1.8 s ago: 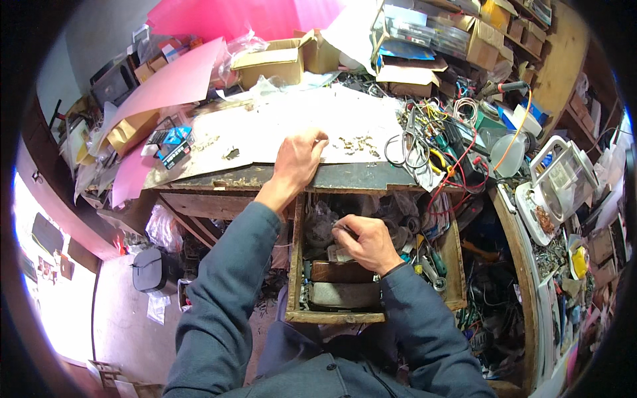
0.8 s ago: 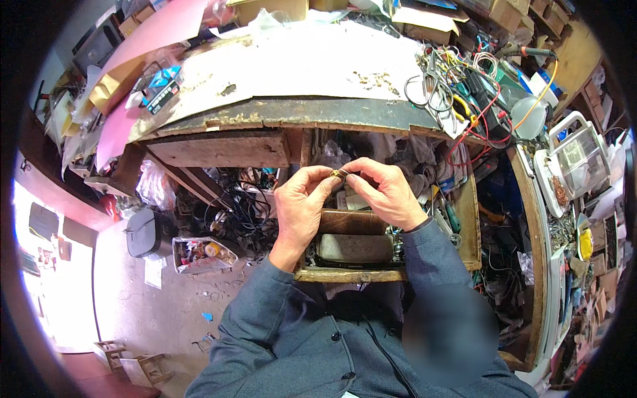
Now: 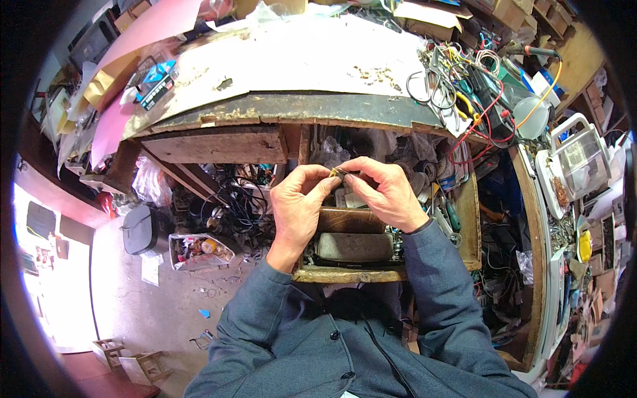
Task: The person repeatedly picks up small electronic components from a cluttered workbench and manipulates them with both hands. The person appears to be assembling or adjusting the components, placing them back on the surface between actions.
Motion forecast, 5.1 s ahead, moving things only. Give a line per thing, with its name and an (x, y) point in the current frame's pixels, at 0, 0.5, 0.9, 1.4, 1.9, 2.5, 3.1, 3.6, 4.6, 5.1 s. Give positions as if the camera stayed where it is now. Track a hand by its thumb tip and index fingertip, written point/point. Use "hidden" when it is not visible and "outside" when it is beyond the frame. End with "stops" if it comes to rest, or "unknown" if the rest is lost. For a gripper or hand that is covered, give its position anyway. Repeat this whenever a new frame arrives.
metal tweezers: (346, 173) (347, 175) (348, 177) (348, 176) hidden hidden hidden hidden hidden (347, 193)
right hand: (347, 177)/(343, 171) (348, 179)/(344, 173) (348, 180)/(343, 173) (346, 183)/(342, 177) (344, 182)/(345, 178) (339, 180)/(338, 174) (336, 177)/(330, 176) (346, 182)/(343, 170) (338, 180)/(340, 178) (352, 172)/(351, 183)

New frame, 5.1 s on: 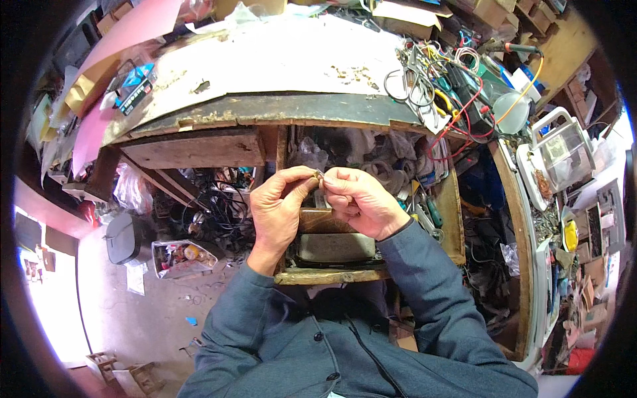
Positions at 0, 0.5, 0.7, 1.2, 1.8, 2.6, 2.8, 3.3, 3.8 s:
metal tweezers: (325, 194) (350, 159) (342, 169) (339, 167) (329, 167) (322, 180) stops
right hand: (330, 173)/(329, 183) (338, 165)/(336, 163) (330, 176)/(329, 178) (330, 175)/(334, 180) (333, 173)/(334, 177) (326, 186)/(326, 180) (324, 186)/(326, 182) stops

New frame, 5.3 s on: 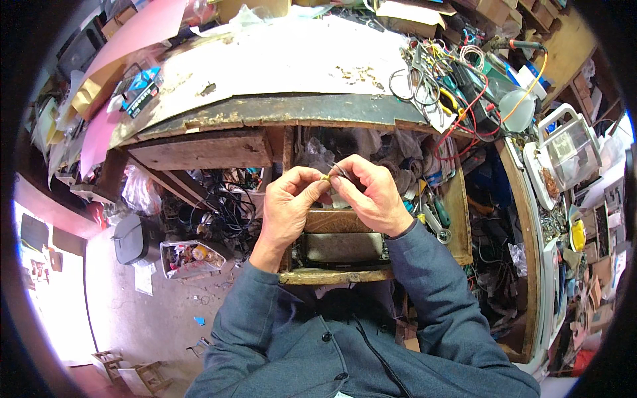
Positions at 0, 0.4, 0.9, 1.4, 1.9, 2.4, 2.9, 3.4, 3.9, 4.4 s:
metal tweezers: (343, 172) (348, 170) (344, 168) (352, 162) (369, 153) (400, 141) (384, 147) (371, 163) (364, 170) (346, 178)
small brass-colored component: (325, 178) (328, 174) (329, 176) (339, 168) (355, 156) hidden hidden hidden hidden hidden
left hand: (324, 183)/(325, 179) (325, 182)/(324, 181) (326, 180)/(329, 182) (336, 172)/(340, 175) (352, 160)/(348, 167) (359, 94)/(356, 91) (369, 135)/(363, 127) (233, 229)/(229, 223) (165, 243)/(159, 239) (237, 115)/(227, 133)
right hand: (334, 180)/(335, 178) (336, 178)/(336, 174) (339, 176)/(339, 174) (347, 169)/(349, 165) (365, 151)/(362, 154) (382, 138)/(380, 141) (368, 149)/(366, 146) (354, 168)/(352, 166) (348, 179)/(347, 177) (337, 189)/(340, 185)

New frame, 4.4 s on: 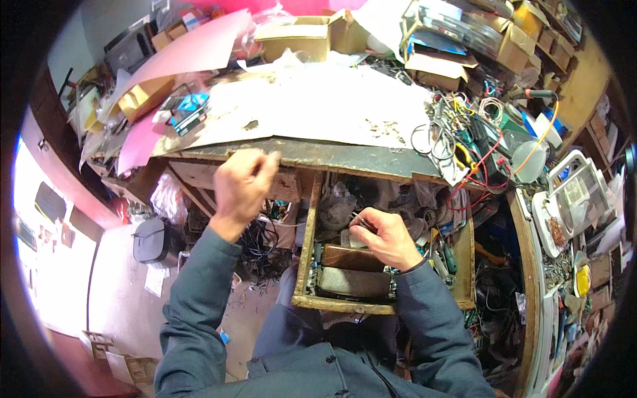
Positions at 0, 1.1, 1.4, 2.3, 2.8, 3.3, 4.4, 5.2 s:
metal tweezers: (362, 221) (375, 204) (370, 209) (357, 219) (354, 219) (350, 216) (365, 208) (365, 209)
left hand: (273, 154)/(261, 169) (349, 214)/(350, 202) (349, 221)/(349, 215) stops
right hand: (353, 229)/(356, 227) (364, 209)/(363, 208) (359, 215)/(359, 213) (359, 223)/(353, 215) (354, 223)/(352, 220) (353, 221)/(354, 223) (359, 215)/(361, 213) (360, 215)/(365, 212)

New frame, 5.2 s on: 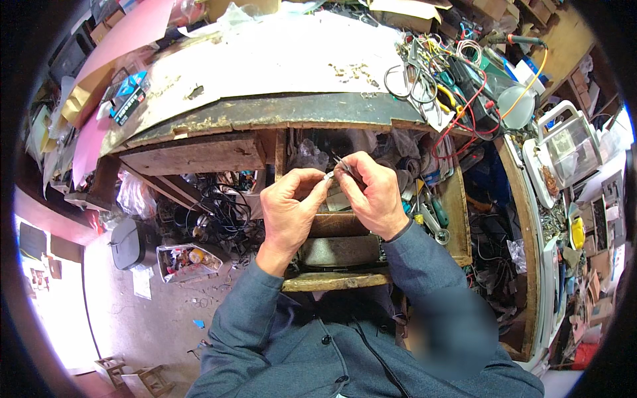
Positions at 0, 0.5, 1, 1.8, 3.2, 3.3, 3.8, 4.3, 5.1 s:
metal tweezers: (343, 166) (333, 177) (332, 180) (329, 178) (342, 160) (348, 155) (358, 148) (364, 143) (363, 152)
small silver and black component: (328, 175) (324, 173) (324, 175) (322, 176) (330, 167) (334, 162) (342, 156) hidden hidden
left hand: (326, 183)/(323, 176) (317, 179)/(314, 172) (318, 183)/(319, 175) (317, 185)/(315, 179) (329, 178)/(327, 160) (331, 173)/(331, 153) (337, 167)/(338, 150) (342, 120)/(343, 110) (353, 165)/(352, 157)
right hand: (338, 174)/(343, 169) (333, 183)/(330, 177) (333, 186)/(329, 181) (331, 183)/(333, 176) (340, 170)/(345, 166) (344, 164)/(348, 161) (350, 157)/(348, 156) (360, 150)/(360, 150) (355, 160)/(354, 169)

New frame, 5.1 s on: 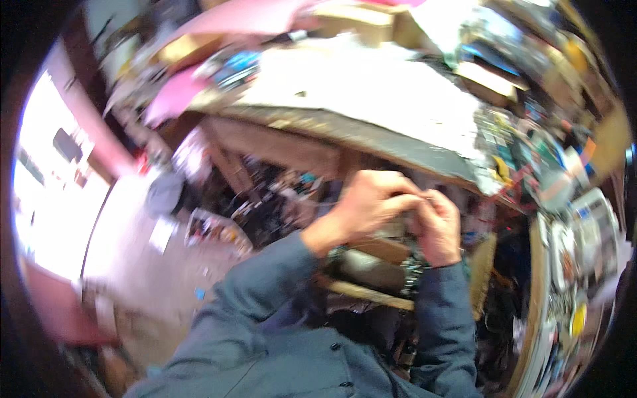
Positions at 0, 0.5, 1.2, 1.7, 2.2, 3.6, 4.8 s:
metal tweezers: (422, 194) (420, 198) (386, 210) (386, 215) (400, 198) (389, 207) (399, 202)
left hand: (414, 199)/(415, 193) (245, 229)/(246, 223) (231, 166)/(231, 157) (410, 115)/(411, 108) (404, 123)/(401, 118) (378, 207)/(378, 201) (379, 205)/(377, 197)
right hand: (415, 197)/(412, 204) (411, 200)/(413, 210) (378, 219)/(383, 226) (374, 219)/(380, 226) (397, 202)/(393, 209) (388, 210)/(386, 206) (391, 206)/(394, 202)

